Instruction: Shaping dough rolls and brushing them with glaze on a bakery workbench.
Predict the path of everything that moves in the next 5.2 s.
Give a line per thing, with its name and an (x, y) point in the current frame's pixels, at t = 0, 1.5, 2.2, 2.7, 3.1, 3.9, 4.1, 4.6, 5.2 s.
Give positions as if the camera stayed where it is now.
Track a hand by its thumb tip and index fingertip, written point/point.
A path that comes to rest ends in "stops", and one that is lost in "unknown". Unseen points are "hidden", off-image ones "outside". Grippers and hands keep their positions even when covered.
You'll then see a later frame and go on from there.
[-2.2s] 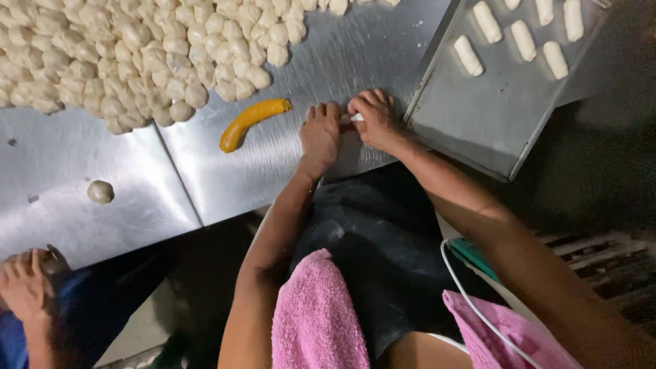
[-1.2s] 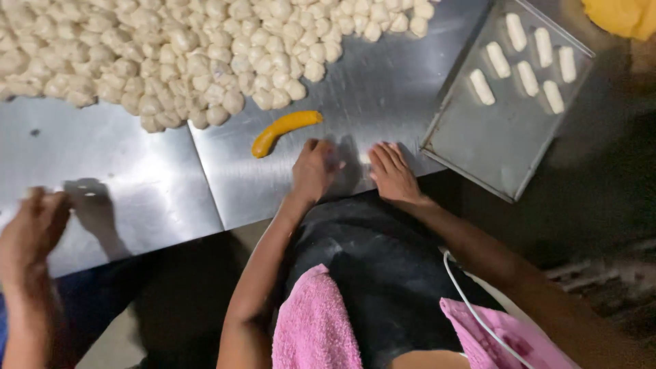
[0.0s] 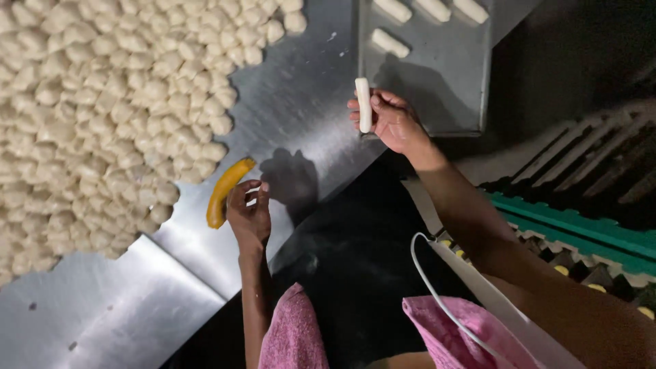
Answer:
white dough roll: (363, 105) (427, 39) stops
yellow filling rope: (224, 187) (210, 204) (200, 210) (211, 200) (218, 195) stops
white dough piece: hidden (157, 206) (147, 211) (185, 257) (223, 221) (308, 138) (298, 141) (293, 139) (296, 158)
small yellow filling piece: hidden hidden (333, 154) (295, 155) (256, 155) (291, 143) (301, 140) (292, 136) (300, 143)
left hand: (267, 186)/(259, 185) (247, 249)/(243, 248) (151, 223)/(143, 221) (189, 260)/(182, 251) (220, 221)/(218, 217) (305, 143)/(303, 139) (292, 142)/(284, 143) (298, 162)/(296, 146) (261, 199)/(255, 193)
right hand: (377, 98)/(363, 92) (237, 182)/(231, 180) (325, 138)/(329, 146) (231, 183)/(226, 180) (262, 161)/(250, 150) (313, 136)/(306, 130) (313, 141)/(304, 131) (298, 132)/(296, 132) (257, 148)/(245, 109)

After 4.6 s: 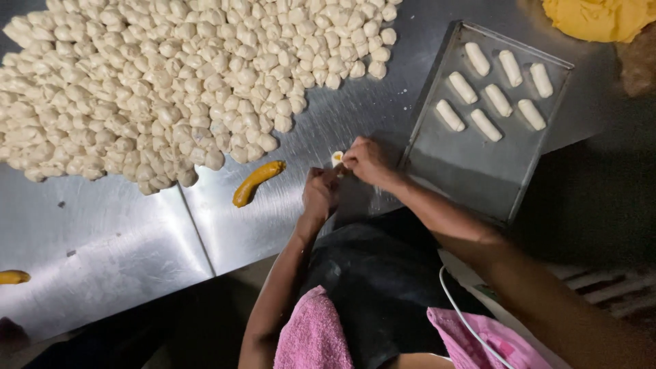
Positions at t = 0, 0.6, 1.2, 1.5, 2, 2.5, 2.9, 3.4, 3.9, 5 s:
white dough piece: (338, 160) (334, 176) (347, 166) (347, 162) (348, 169) (345, 169) (347, 165) (347, 175) (343, 192) (420, 180)
small yellow filling piece: (338, 157) (343, 166) (347, 174) (345, 172) hidden hidden hidden hidden hidden hidden
left hand: (334, 181)/(339, 167) (290, 197)/(287, 190) (341, 161)/(341, 153) (335, 161)/(334, 147) (341, 170)/(339, 155) (345, 173)/(333, 160) (344, 174)/(337, 160) (349, 180)/(341, 169) (270, 232)/(260, 227) (330, 200)/(323, 194)
right hand: (345, 156)/(343, 155) (306, 154)/(311, 120) (351, 160)/(349, 154) (355, 160)/(346, 147) (352, 171)/(346, 159) (353, 172)/(345, 158) (354, 172)/(346, 158) (355, 180)/(348, 171) (338, 221)/(342, 186) (435, 183)/(428, 181)

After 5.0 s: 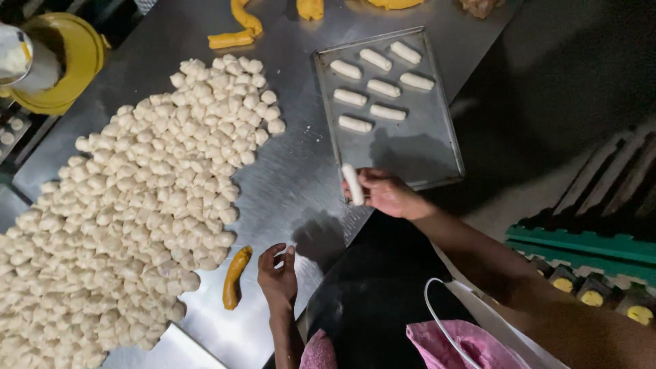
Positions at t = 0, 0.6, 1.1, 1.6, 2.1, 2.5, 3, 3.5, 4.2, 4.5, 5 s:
yellow filling rope: (234, 276) (234, 276) (234, 276) (234, 276) (234, 276) (234, 276) (217, 291) (227, 270) (229, 267) (264, 266) (248, 235)
white dough piece: (353, 184) (447, 121) (437, 114) (419, 93) (425, 100) stops
white dough ball: hidden hidden hidden hidden (214, 238) (214, 243) (213, 277) (216, 262) (220, 243) (222, 235) (222, 235)
left hand: (291, 249)/(283, 246) (332, 212)/(324, 212) (336, 207)/(328, 208) (330, 232)/(323, 231) (254, 271)/(246, 268) (217, 252)/(211, 252) (214, 304)/(189, 299) (221, 277)/(193, 281) (233, 275)/(193, 281) (256, 294)/(240, 288) (169, 276)/(154, 275)
right hand: (363, 180)/(359, 181) (453, 116)/(448, 113) (448, 106)/(438, 106) (427, 94)/(422, 88) (371, 157)/(370, 139) (322, 208)/(314, 195) (202, 276)/(180, 268) (183, 269)/(166, 246) (226, 277)/(203, 247) (276, 266)/(256, 260) (260, 222)/(251, 215)

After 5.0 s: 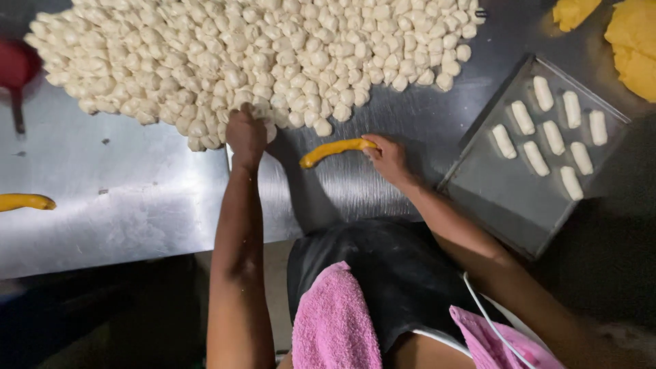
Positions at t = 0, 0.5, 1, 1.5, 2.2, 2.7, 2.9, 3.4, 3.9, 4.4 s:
white dough piece: (266, 131) (285, 192) (300, 185) (405, 164) (402, 160) (393, 174) (393, 177) (399, 171) (403, 169) (404, 169)
small yellow filling piece: hidden hidden (394, 147) (409, 162) (403, 159) (403, 166) (402, 169) (402, 176) stops
left hand: (260, 119)/(251, 107) (287, 196)/(281, 183) (299, 185)/(298, 179) (406, 165)/(410, 161) (403, 168)/(403, 162) (357, 184)/(357, 174) (339, 189)/(338, 181) (393, 163)/(393, 154) (405, 167)/(397, 149) (398, 173)/(398, 158)
right hand: (363, 148)/(362, 136) (356, 150)/(357, 142) (395, 153)/(394, 141) (417, 162)/(414, 149) (409, 168)/(407, 166) (379, 136)/(398, 109) (373, 137)/(389, 109) (406, 153)/(407, 137) (415, 165)/(416, 150) (410, 172)/(411, 159)

